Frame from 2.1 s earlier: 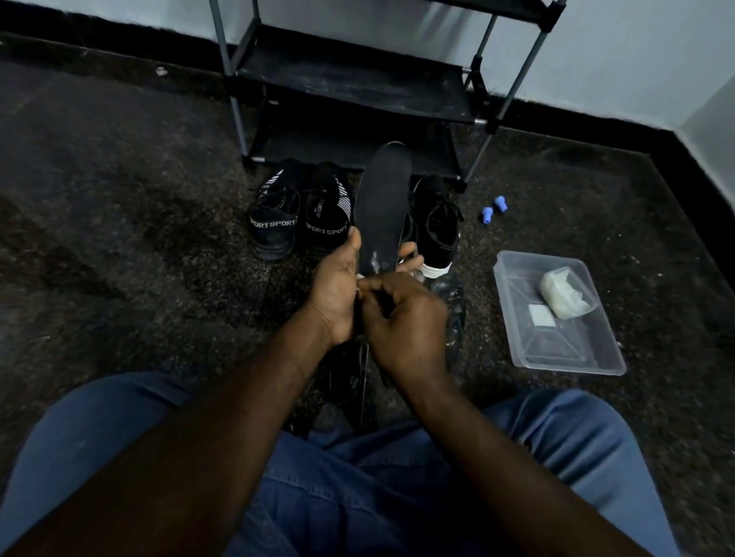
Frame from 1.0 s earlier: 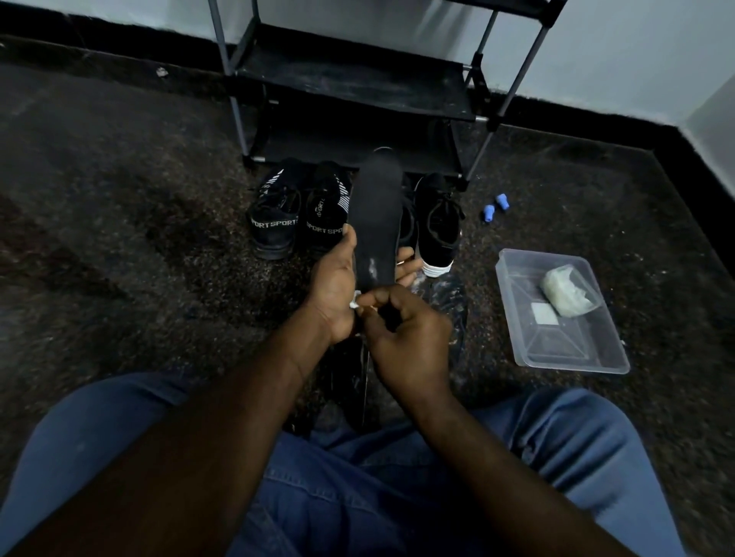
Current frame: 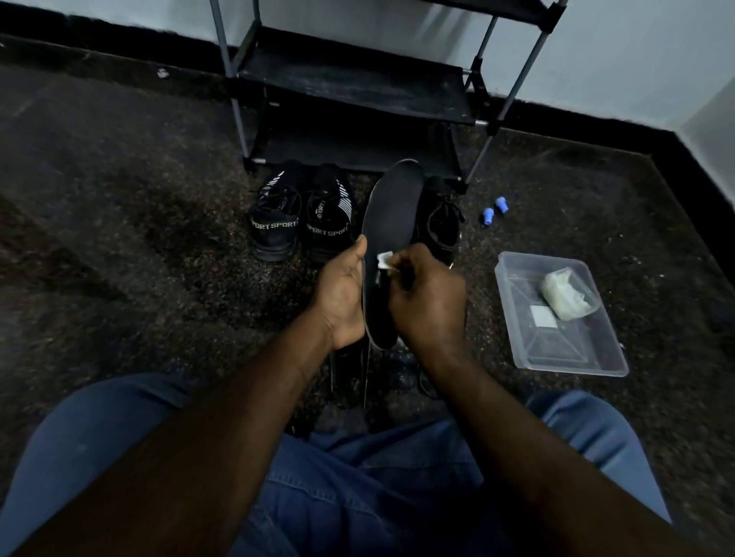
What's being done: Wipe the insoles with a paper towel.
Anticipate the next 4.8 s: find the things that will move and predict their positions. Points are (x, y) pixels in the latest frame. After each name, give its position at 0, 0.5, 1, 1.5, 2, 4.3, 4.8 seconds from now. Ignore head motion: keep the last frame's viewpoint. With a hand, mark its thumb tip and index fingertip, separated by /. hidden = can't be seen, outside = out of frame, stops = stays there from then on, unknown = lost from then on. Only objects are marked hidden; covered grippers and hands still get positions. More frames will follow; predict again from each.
black insole: (387, 247) (389, 243) (377, 239) (384, 245) (372, 241) (280, 327) (277, 287)
folded white paper towel: (386, 261) (373, 271) (358, 289) (383, 245) (388, 282) (364, 334) (359, 318)
left hand: (366, 239)/(408, 249) (365, 238)/(404, 247) (356, 237)/(407, 253) (364, 240)/(401, 248) (351, 230)/(400, 242) (279, 310)/(261, 318) (288, 303)/(257, 279)
right hand: (398, 275)/(394, 266) (380, 276)/(381, 273) (366, 303)/(364, 297) (398, 258)/(393, 252) (399, 280)/(400, 260) (359, 326)/(359, 326) (355, 309)/(357, 314)

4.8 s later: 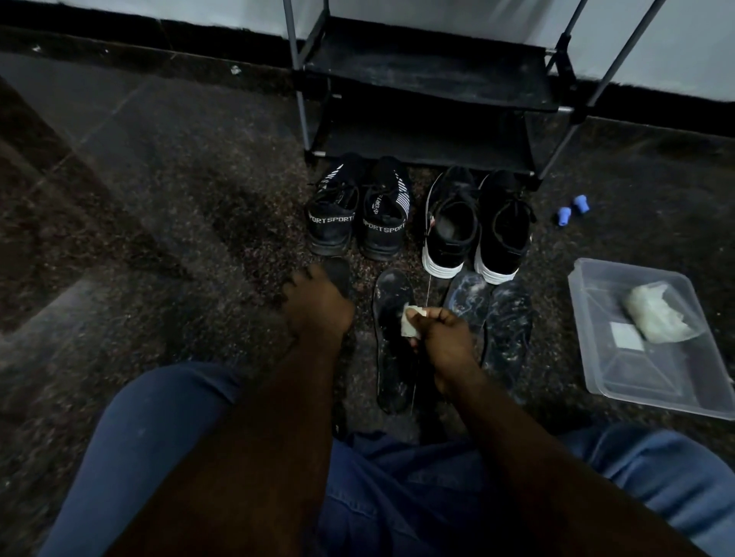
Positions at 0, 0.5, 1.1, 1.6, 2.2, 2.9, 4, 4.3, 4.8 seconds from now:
dusty black insole: (394, 341) (392, 341) (426, 321) (432, 322) (428, 316) (425, 325) (426, 329) (421, 328) (418, 324)
folded white paper towel: (412, 322) (428, 318) (445, 303) (448, 284) (451, 220) (419, 233) (422, 234) (412, 251) (409, 261)
left hand: (340, 299)/(311, 273) (396, 295)/(378, 283) (422, 287)/(419, 269) (387, 205)/(434, 218) (416, 211)/(458, 224) (400, 215)/(446, 228) (392, 208)/(448, 221) (385, 203)/(447, 218) (381, 203)/(440, 214)
right hand: (409, 312)/(410, 317) (427, 314)/(426, 311) (438, 297)/(441, 298) (444, 274)/(442, 275) (458, 226)/(458, 219) (425, 253)/(414, 237) (429, 249)/(418, 234) (419, 267)/(410, 251) (415, 278)/(405, 262)

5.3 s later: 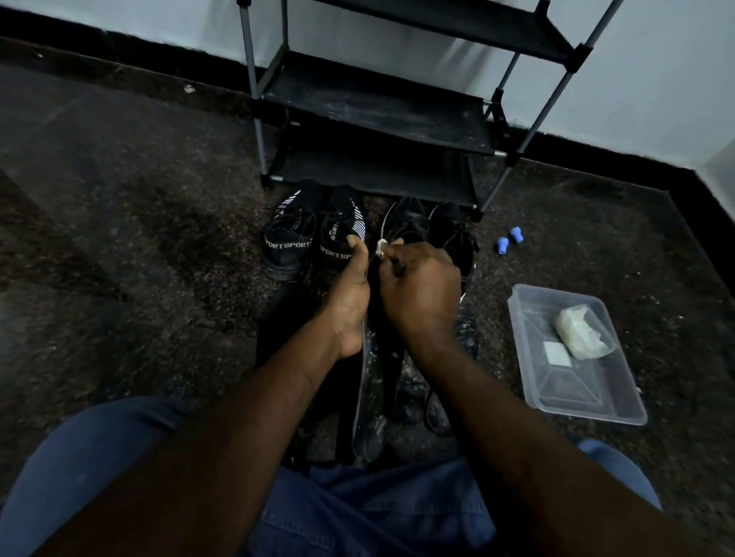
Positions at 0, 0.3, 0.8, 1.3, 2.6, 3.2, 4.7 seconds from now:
folded white paper towel: (381, 248) (395, 260) (393, 253) (370, 264) (387, 291) (390, 276) (371, 284)
left hand: (350, 235)/(400, 248) (372, 238)/(402, 249) (366, 237)/(410, 264) (341, 232)/(401, 254) (353, 237)/(390, 257) (357, 237)/(395, 262) (364, 242)/(408, 272)
right hand: (386, 255)/(381, 246) (406, 275)/(399, 260) (401, 266)/(397, 252) (379, 276)/(374, 271) (394, 306)/(390, 292) (399, 288)/(393, 279) (378, 300)/(368, 287)

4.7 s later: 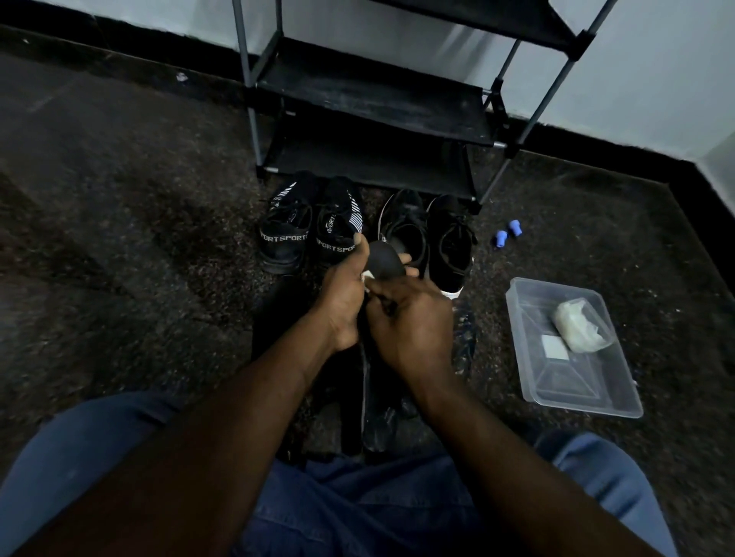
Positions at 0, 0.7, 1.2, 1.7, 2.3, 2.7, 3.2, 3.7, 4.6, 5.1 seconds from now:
folded white paper towel: (367, 278) (373, 278) (363, 276) (377, 275) (370, 273) (400, 259) (387, 253) (359, 276) (384, 277) (362, 271)
left hand: (360, 234)/(405, 266) (359, 233)/(403, 263) (354, 234)/(400, 260) (357, 232)/(400, 261) (355, 232)/(399, 258) (369, 228)/(406, 257) (350, 225)/(401, 250) (332, 224)/(391, 244) (361, 232)/(400, 258) (353, 233)/(394, 260)
right hand: (374, 294)/(364, 281) (379, 288)/(374, 278) (367, 288)/(360, 274) (382, 284)/(374, 270) (374, 283)/(367, 269) (401, 263)/(401, 253) (387, 253)/(386, 246) (365, 295)/(353, 282) (394, 290)/(389, 281) (368, 287)/(359, 282)

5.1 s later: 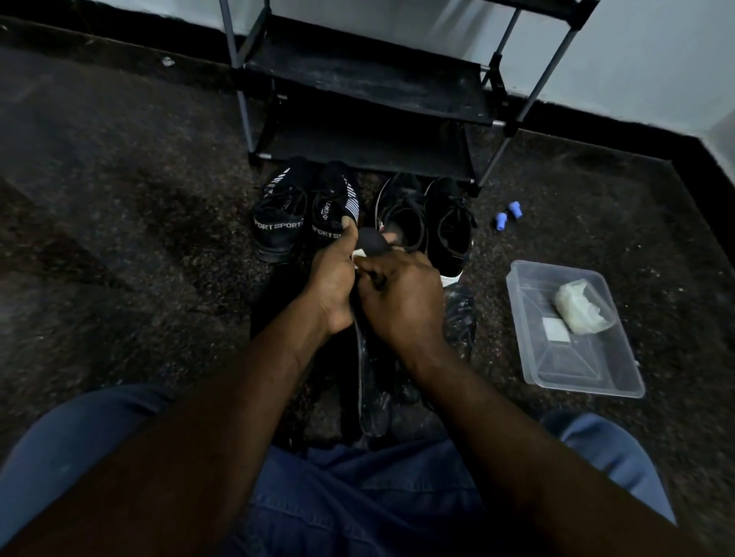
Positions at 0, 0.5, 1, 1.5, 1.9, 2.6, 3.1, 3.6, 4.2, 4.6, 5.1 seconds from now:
dusty black insole: (369, 332) (369, 334) (366, 303) (367, 302) (374, 303) (372, 306) (371, 310) (378, 304) (375, 307) (378, 311) (372, 305)
folded white paper towel: (358, 256) (365, 242) (361, 226) (367, 225) (376, 220) (368, 229) (364, 235) (390, 237) (381, 255) (381, 240) (383, 255)
left hand: (348, 217)/(391, 245) (347, 218)/(385, 245) (343, 193)/(378, 225) (346, 195)/(389, 226) (355, 194)/(400, 225) (353, 186)/(404, 217) (345, 186)/(404, 217) (362, 194)/(402, 212) (356, 197)/(398, 217) (362, 201)/(405, 223) (352, 197)/(395, 218)
right hand: (365, 272)/(356, 268) (370, 256)/(364, 247) (368, 239)/(363, 233) (370, 232)/(366, 223) (380, 230)/(376, 222) (374, 248)/(367, 236) (366, 256)/(358, 243) (399, 253)/(393, 238) (391, 269)/(383, 254) (389, 256)/(384, 245) (394, 265)/(392, 250)

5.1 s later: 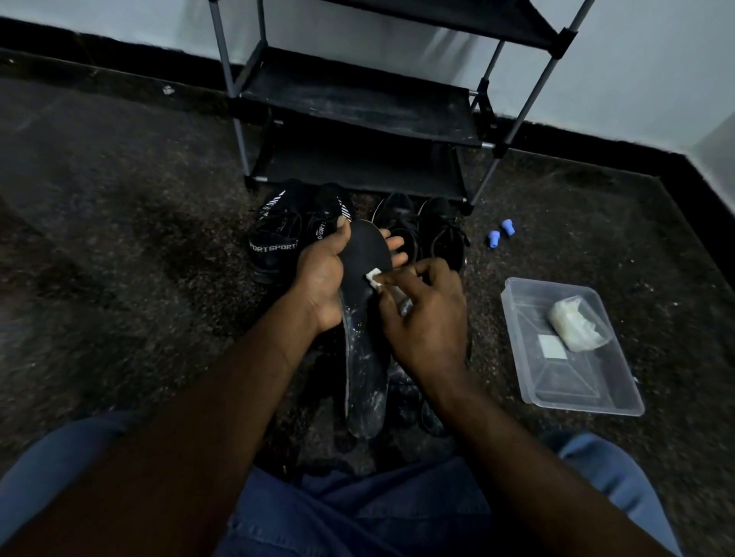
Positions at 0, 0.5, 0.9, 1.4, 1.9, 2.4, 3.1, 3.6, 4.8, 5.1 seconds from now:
dusty black insole: (365, 327) (366, 325) (375, 301) (376, 307) (367, 314) (371, 321) (372, 322) (375, 317) (369, 316) (371, 306)
folded white paper towel: (374, 278) (377, 277) (401, 257) (397, 269) (384, 283) (374, 259) (377, 266) (396, 290) (373, 270) (395, 286)
left hand: (343, 221)/(386, 241) (339, 220)/(382, 238) (357, 221)/(413, 250) (366, 229)/(407, 248) (366, 231)/(410, 260) (363, 229)/(409, 267) (363, 230)/(408, 273) (365, 223)/(404, 263) (365, 218)/(400, 254) (354, 215)/(409, 260)
right hand: (385, 287)/(383, 273) (391, 282)/(385, 272) (411, 261)/(405, 255) (409, 278)/(404, 273) (395, 293)/(389, 284) (383, 268)/(378, 260) (382, 274)/(374, 267) (408, 301)/(399, 295) (383, 283)/(372, 274) (406, 298)/(398, 289)

